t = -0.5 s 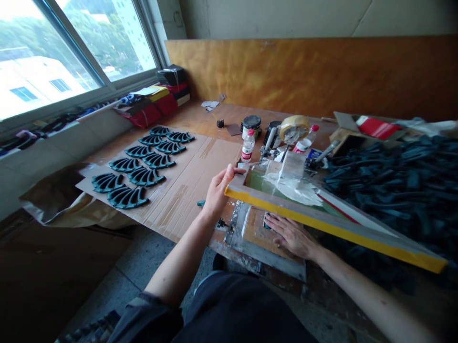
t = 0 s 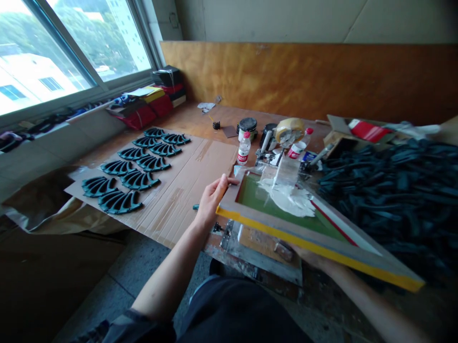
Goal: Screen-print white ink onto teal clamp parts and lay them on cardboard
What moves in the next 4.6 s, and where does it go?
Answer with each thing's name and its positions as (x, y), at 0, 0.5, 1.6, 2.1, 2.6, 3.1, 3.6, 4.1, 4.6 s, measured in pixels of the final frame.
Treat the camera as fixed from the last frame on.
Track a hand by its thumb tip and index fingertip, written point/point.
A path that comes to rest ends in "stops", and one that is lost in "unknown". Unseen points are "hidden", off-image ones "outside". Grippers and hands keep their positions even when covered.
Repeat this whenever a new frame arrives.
hinged printing screen with green mesh and yellow edge: (290, 210) (260, 226) (281, 204) (283, 161) (283, 161) (309, 165) (264, 226) (265, 226) (280, 222)
ink-covered squeegee: (286, 177) (274, 201) (289, 175) hidden hidden hidden (277, 201) (270, 228) (283, 184)
teal clamp part: hidden hidden hidden (259, 227) (247, 224) (231, 221) (208, 217) stops
teal clamp part: hidden hidden hidden hidden (406, 247) (287, 229) hidden hidden hidden
left hand: (226, 179)/(238, 187) (227, 221)/(227, 208) (226, 176)/(237, 183) (259, 226)/(263, 237) unknown

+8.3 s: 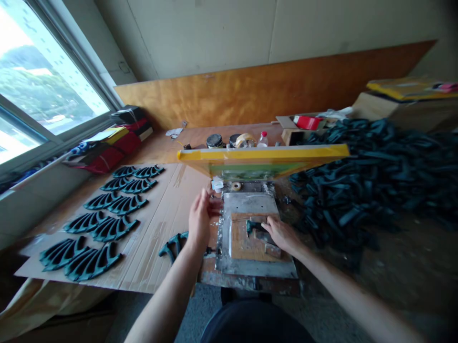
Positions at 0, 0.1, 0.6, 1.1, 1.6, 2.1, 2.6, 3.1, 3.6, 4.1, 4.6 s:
hinged printing screen with green mesh and yellow edge: (258, 163) (258, 163) (258, 163) (258, 163) (253, 228) (247, 231) (247, 231) (260, 181) (259, 163) stops
ink-covered squeegee: hidden hidden hidden hidden (252, 189) (256, 233) (256, 230) (251, 165) stops
teal clamp part: (255, 226) (247, 224) (157, 269) (159, 265) (160, 260) (160, 260) (160, 260) (160, 260) (160, 260) (160, 260) (163, 253)
teal clamp part: hidden hidden (314, 224) (255, 232) hidden hidden hidden (260, 228) (225, 251) (155, 268) (154, 268)
teal clamp part: hidden hidden hidden hidden hidden hidden hidden hidden hidden (309, 226) (295, 221)
left hand: (212, 196)/(222, 201) (234, 226)/(242, 235) (164, 261)/(166, 270) (186, 204)/(191, 208) (200, 222)/(208, 218) (214, 241)/(210, 230) (214, 240)/(209, 229) (190, 180)/(205, 182) (225, 247)/(233, 254) (160, 262)/(167, 272) (193, 250)/(178, 249)
right hand: (262, 227)/(266, 229) (254, 233)/(256, 235) (325, 224)/(316, 220) (261, 233)/(253, 228) (282, 207)/(274, 203) (263, 229)/(259, 234) (260, 230)/(253, 229) (272, 205)/(277, 206) (255, 244)/(253, 244) (312, 231)/(318, 238) (301, 226)/(296, 218)

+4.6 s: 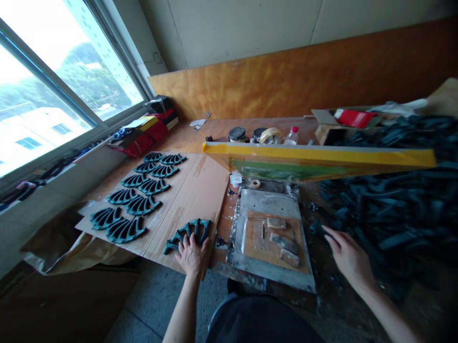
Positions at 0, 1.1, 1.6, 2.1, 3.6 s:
ink-covered squeegee: (276, 163) (276, 163) (276, 163) (276, 163) (271, 230)
teal clamp part: (206, 230) (206, 158) (202, 156) stops
teal clamp part: (198, 229) (201, 157) (197, 156) stops
teal clamp part: (189, 231) (192, 155) stops
teal clamp part: (180, 236) (188, 154) (187, 155) stops
teal clamp part: (172, 247) (188, 156) (185, 157) stops
teal clamp part: (320, 231) hidden hidden (269, 230) hidden
left hand: (206, 238)/(193, 235) (203, 165)/(201, 160) (198, 162)/(196, 158) (204, 166)/(205, 163) (229, 228)/(226, 219)

